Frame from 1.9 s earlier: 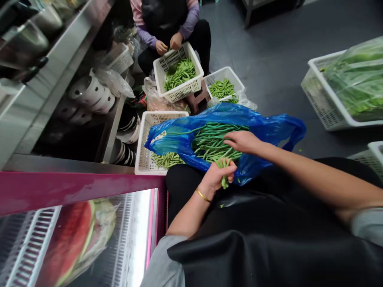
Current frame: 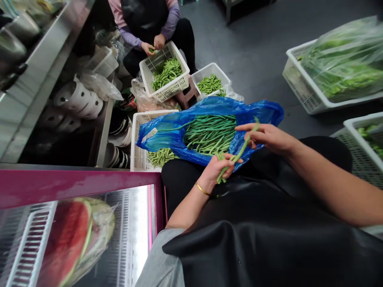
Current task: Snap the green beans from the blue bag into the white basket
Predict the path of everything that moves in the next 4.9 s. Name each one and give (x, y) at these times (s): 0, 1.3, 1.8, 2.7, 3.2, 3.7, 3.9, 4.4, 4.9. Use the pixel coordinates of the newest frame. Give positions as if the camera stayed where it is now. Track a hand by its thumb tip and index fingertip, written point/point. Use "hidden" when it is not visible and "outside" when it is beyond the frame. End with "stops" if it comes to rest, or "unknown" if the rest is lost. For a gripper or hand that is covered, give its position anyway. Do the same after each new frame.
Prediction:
bunch of snapped green bean pieces: (221, 167) (223, 158) (207, 160) (211, 158) (183, 152) (210, 159) (205, 163) (208, 173) (219, 165)
long green bean: hidden hidden hidden hidden (212, 147) (219, 151) (205, 141) (233, 152) hidden
left hand: (235, 160)/(237, 163) (236, 157)/(231, 154) (212, 148)/(212, 149) (217, 147)/(215, 148) (196, 146)/(188, 142) (221, 155)/(215, 149) (215, 156)/(212, 151) (213, 160)/(216, 160) (232, 163)/(228, 163)
right hand: (244, 138)/(238, 137) (242, 148)/(243, 159) (200, 139)/(201, 139) (229, 149)/(232, 153) (219, 143)/(224, 151) (228, 182)/(236, 186) (237, 193)/(231, 190) (228, 143)/(230, 149) (235, 161)/(229, 155)

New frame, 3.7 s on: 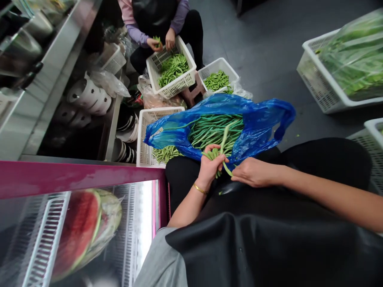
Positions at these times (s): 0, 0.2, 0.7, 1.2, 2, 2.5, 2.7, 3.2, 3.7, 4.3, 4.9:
bunch of snapped green bean pieces: (213, 156) (209, 160) (210, 171) (223, 163) (225, 171) (218, 169) (199, 158) (136, 147) hidden hidden hidden
long green bean: (223, 148) (209, 138) (238, 150) hidden hidden hidden hidden hidden hidden hidden hidden
long green bean: hidden hidden hidden hidden hidden hidden hidden hidden (229, 124) (216, 141) (231, 159)
left hand: (225, 153)/(219, 146) (219, 154)/(216, 148) (216, 158)/(219, 158) (236, 161)/(232, 161) (236, 163)/(235, 162) (221, 151)/(219, 158) (202, 148)/(198, 149) (143, 137)/(142, 144) (180, 141)/(178, 140) (221, 140)/(227, 145) (222, 146)/(223, 152)
right hand: (231, 181)/(239, 184) (240, 192)/(234, 188) (232, 141)/(235, 147) (239, 159)/(233, 153) (235, 158)/(234, 160) (219, 167)/(216, 167) (211, 166)/(204, 161) (194, 136)/(194, 138) (237, 125)/(234, 122) (248, 174)/(250, 176) (228, 164)/(231, 167)

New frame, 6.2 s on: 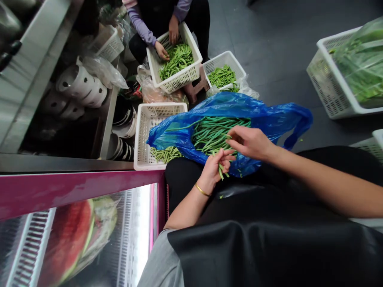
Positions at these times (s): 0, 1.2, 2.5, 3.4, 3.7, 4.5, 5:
bunch of snapped green bean pieces: (220, 164) (227, 174) (218, 167) (212, 144) (193, 143) (225, 169) (232, 180)
long green bean: hidden hidden hidden (228, 148) (211, 144) (229, 148) (247, 162)
left hand: (224, 149)/(234, 153) (237, 171)/(243, 170) (228, 160)/(226, 158) (221, 133)/(219, 135) (198, 131)/(197, 133) (234, 156)/(240, 161) (245, 168)/(245, 179)
right hand: (226, 143)/(228, 141) (263, 167)/(251, 163) (249, 159)/(255, 158) (239, 134)/(236, 136) (240, 157)/(241, 163) (276, 172)/(269, 165) (259, 130)/(260, 131)

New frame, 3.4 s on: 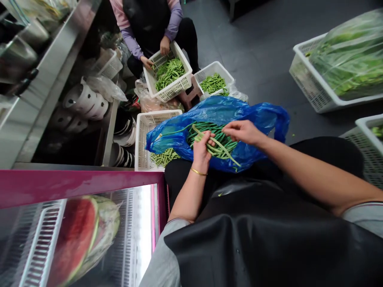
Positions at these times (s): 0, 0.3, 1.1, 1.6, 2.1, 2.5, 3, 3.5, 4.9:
bunch of snapped green bean pieces: (203, 142) (187, 142) (214, 161) (222, 171) (210, 154) (208, 157) (221, 172) (224, 170) (221, 161)
long green bean: (218, 144) (202, 142) (216, 142) (234, 154) (224, 163) (229, 154) hidden hidden hidden
left hand: (210, 131)/(209, 133) (190, 131)/(189, 133) (220, 149)/(227, 153) (231, 159)/(233, 170) (209, 138)/(212, 147) (208, 142)/(211, 148) (234, 167)/(229, 167) (235, 167)/(232, 165) (231, 149)/(231, 153)
right hand: (225, 130)/(225, 133) (228, 151)/(230, 156) (260, 161)/(255, 156) (240, 124)/(242, 126) (234, 159)/(235, 161) (233, 148)/(236, 152) (236, 169)/(240, 171) (241, 145)/(245, 159) (242, 161)/(245, 168)

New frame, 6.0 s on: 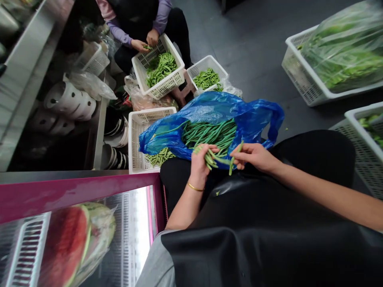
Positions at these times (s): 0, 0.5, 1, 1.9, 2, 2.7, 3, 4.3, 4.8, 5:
bunch of snapped green bean pieces: (208, 157) (228, 177) (220, 169) (213, 157) (219, 162) (223, 166) (219, 169) (216, 169) (203, 166) (207, 163)
long green bean: hidden hidden hidden (215, 142) (225, 147) (232, 157) hidden hidden hidden hidden
left hand: (212, 145)/(211, 148) (244, 178)/(240, 174) (229, 163)/(231, 162) (220, 148)/(221, 150) (227, 153)/(226, 156) (230, 158)/(229, 159) (227, 160)/(224, 161) (223, 162)/(222, 162) (208, 157)/(205, 159) (214, 154)/(211, 156)
right hand: (233, 152)/(232, 154) (244, 171)/(249, 175) (244, 158)/(248, 157) (235, 159)/(233, 161) (236, 168)/(238, 171) (236, 152)/(230, 150) (228, 161)/(225, 162) (227, 125)/(226, 126) (270, 157)/(278, 156) (231, 144)/(233, 143)

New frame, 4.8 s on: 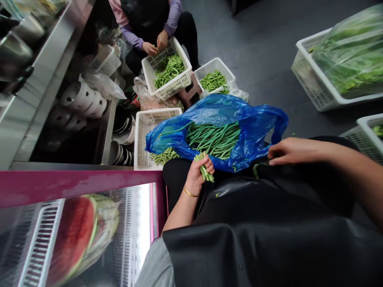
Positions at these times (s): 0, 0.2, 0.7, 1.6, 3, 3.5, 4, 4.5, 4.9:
bunch of snapped green bean pieces: (204, 167) (208, 164) (220, 164) (222, 168) (224, 174) (202, 167) hidden hidden hidden
long green bean: hidden hidden (226, 151) (222, 148) (234, 170) hidden hidden hidden hidden
long green bean: hidden hidden hidden hidden hidden hidden hidden (218, 144) (227, 146)
left hand: (209, 158)/(207, 160) (216, 155)/(213, 157) (222, 153)/(226, 152) (231, 160)/(228, 159) (236, 178)/(232, 170) (209, 165)/(203, 159) (159, 124)/(145, 120) (220, 144)/(228, 150) (227, 148)/(229, 147)
right hand: (272, 161)/(280, 161) (234, 147)/(236, 146) (228, 152)/(229, 152) (245, 158)/(243, 153) (239, 170)/(244, 174) (245, 145)/(248, 154) unknown

